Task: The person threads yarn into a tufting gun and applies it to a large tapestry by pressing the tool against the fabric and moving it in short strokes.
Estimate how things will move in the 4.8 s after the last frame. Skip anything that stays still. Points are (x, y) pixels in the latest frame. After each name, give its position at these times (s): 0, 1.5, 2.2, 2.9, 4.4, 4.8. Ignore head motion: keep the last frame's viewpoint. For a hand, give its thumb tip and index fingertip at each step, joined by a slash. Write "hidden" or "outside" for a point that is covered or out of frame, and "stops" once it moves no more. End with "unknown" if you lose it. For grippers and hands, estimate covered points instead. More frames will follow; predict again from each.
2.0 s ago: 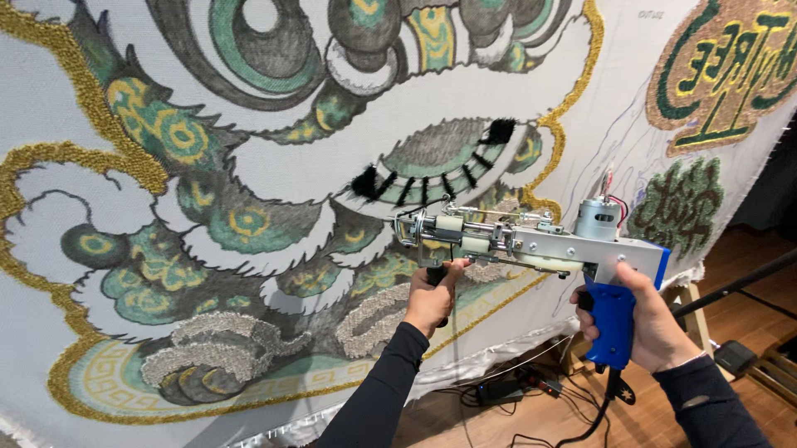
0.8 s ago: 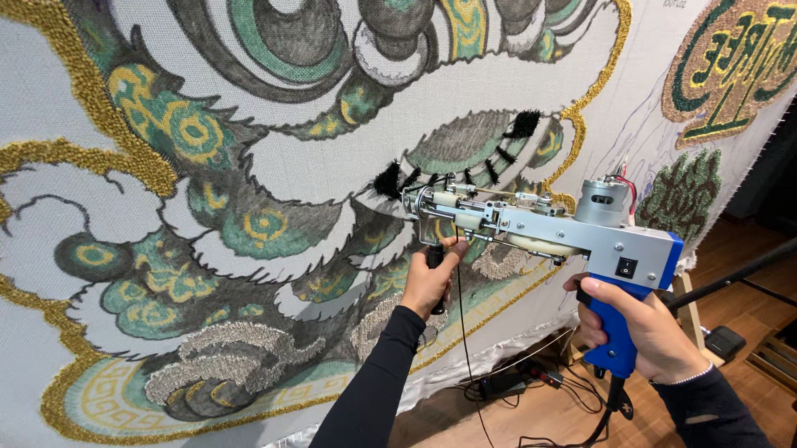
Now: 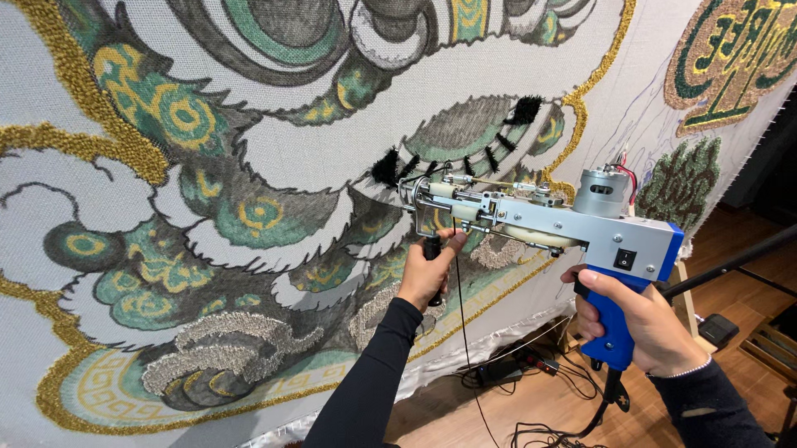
blue and silver tufting gun: (563, 225) (481, 240) (490, 237) (493, 236) (502, 221) (504, 216)
left hand: (461, 238)/(462, 235) (401, 232)/(385, 248) (380, 225)/(361, 225) (383, 221)/(366, 219) (387, 207)/(370, 206) (390, 201)/(369, 202)
right hand: (588, 277)/(566, 282) (483, 290)/(496, 263) (486, 292)/(490, 303) (487, 289)/(493, 298) (494, 273)/(494, 282) (496, 269)/(494, 277)

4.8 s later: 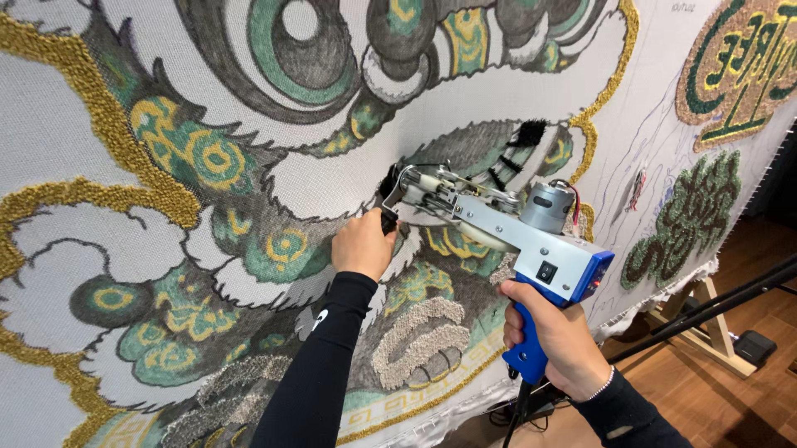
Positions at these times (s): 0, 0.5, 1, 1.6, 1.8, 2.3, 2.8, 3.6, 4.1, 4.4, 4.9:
blue and silver tufting gun: (513, 233) (531, 235) (578, 233) (558, 246) (556, 246) (553, 244) (518, 240) (520, 244) (523, 240) (525, 238) (530, 230)
left hand: (400, 222)/(379, 225) (436, 238)/(428, 232) (474, 236)/(482, 239) (465, 252)/(471, 255) (465, 256)/(470, 260) (463, 259)/(468, 263) (449, 246)/(450, 245) (434, 239)/(437, 242) (437, 235)/(440, 240) (438, 232)/(440, 234) (439, 224)/(440, 229)
right hand: (508, 286)/(507, 294) (539, 288)/(530, 293) (602, 291)/(568, 281) (580, 304)/(551, 296) (577, 305)/(549, 298) (573, 300)/(548, 297) (528, 296)/(519, 289) (526, 299)/(520, 304) (528, 296)/(524, 304) (531, 292)/(523, 298) (534, 284)/(526, 292)

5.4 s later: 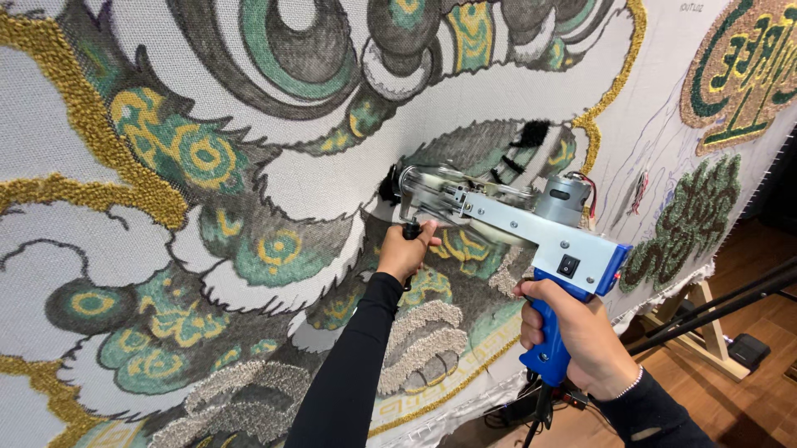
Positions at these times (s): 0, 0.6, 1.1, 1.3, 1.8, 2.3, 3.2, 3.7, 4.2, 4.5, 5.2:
blue and silver tufting gun: (526, 229) (528, 228) (581, 240) (584, 245) (562, 248) (559, 249) (501, 245) (508, 258) (519, 240) (519, 231) (519, 221)
left hand: (432, 221)/(433, 226) (444, 229)/(436, 222) (476, 241)/(484, 243) (481, 245)/(485, 248) (466, 253)/(473, 256) (464, 255)/(469, 260) (425, 240)/(423, 249) (414, 243)/(399, 260) (420, 233)/(405, 249) (420, 231)/(405, 247) (420, 222)/(405, 237)
right hand: (528, 285)/(522, 294) (535, 287)/(522, 291) (606, 301)/(570, 287) (610, 308)/(574, 294) (586, 307)/(554, 298) (581, 304)/(550, 297) (505, 299)/(500, 295) (512, 312)/(503, 309) (523, 294)/(520, 301) (524, 288)/(519, 295) (526, 278)/(521, 286)

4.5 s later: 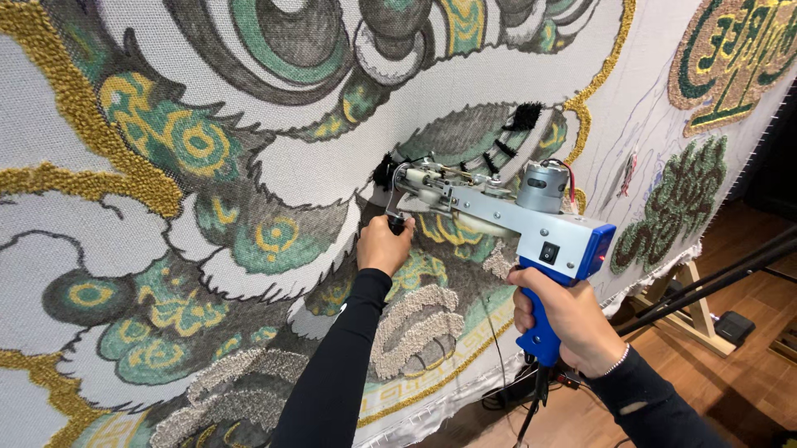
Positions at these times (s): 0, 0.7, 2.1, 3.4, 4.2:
blue and silver tufting gun: (511, 219) (511, 208) (567, 221) (555, 233) (538, 220)
left hand: (413, 222)/(398, 238) (412, 213)/(397, 228) (461, 232)/(468, 235) (456, 241)/(461, 244) (448, 235)/(451, 240)
right hand: (517, 275)/(512, 282) (519, 264)/(514, 273) (592, 277)/(559, 274) (578, 291)/(550, 288) (556, 277)/(538, 277)

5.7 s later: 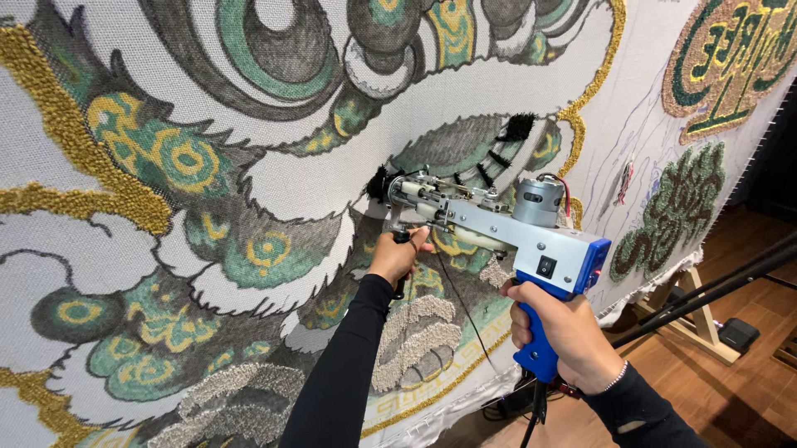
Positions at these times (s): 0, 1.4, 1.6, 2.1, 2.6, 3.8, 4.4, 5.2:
blue and silver tufting gun: (508, 233) (516, 224) (515, 222) (553, 224) (587, 227) (578, 234) (572, 229) (505, 234)
left hand: (424, 228)/(426, 233) (427, 220)/(427, 225) (429, 221)/(429, 225) (460, 238)/(463, 234) (481, 245)/(485, 245) (479, 254)/(480, 254) (477, 251)/(478, 253) (438, 235)/(440, 240)
right hand: (515, 290)/(509, 295) (524, 281)/(518, 289) (524, 283)/(516, 289) (574, 284)/(543, 275) (614, 292)/(576, 279) (607, 295)/(572, 289) (600, 289)/(568, 286) (524, 289)/(524, 261)

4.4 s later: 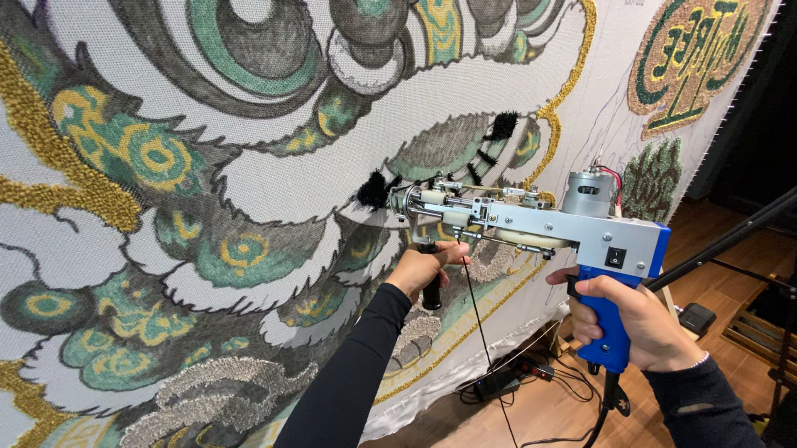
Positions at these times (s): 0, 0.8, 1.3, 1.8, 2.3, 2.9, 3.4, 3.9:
blue and silver tufting gun: (555, 227) (490, 231) (499, 227) (495, 226) (499, 223) (513, 224) (577, 228) (583, 226)
left hand: (463, 248)/(464, 250) (425, 232)/(427, 238) (424, 230)/(430, 237) (420, 226)/(428, 232) (421, 225)/(427, 232) (433, 229)/(438, 231) (474, 238)/(483, 242) (474, 243)/(476, 240)
right hand: (582, 285)/(552, 281) (509, 285)/(509, 258) (513, 283)/(501, 284) (506, 286)/(499, 290) (509, 282)/(504, 288) (526, 284)/(507, 280) (606, 289)/(569, 279) (648, 280)/(582, 270)

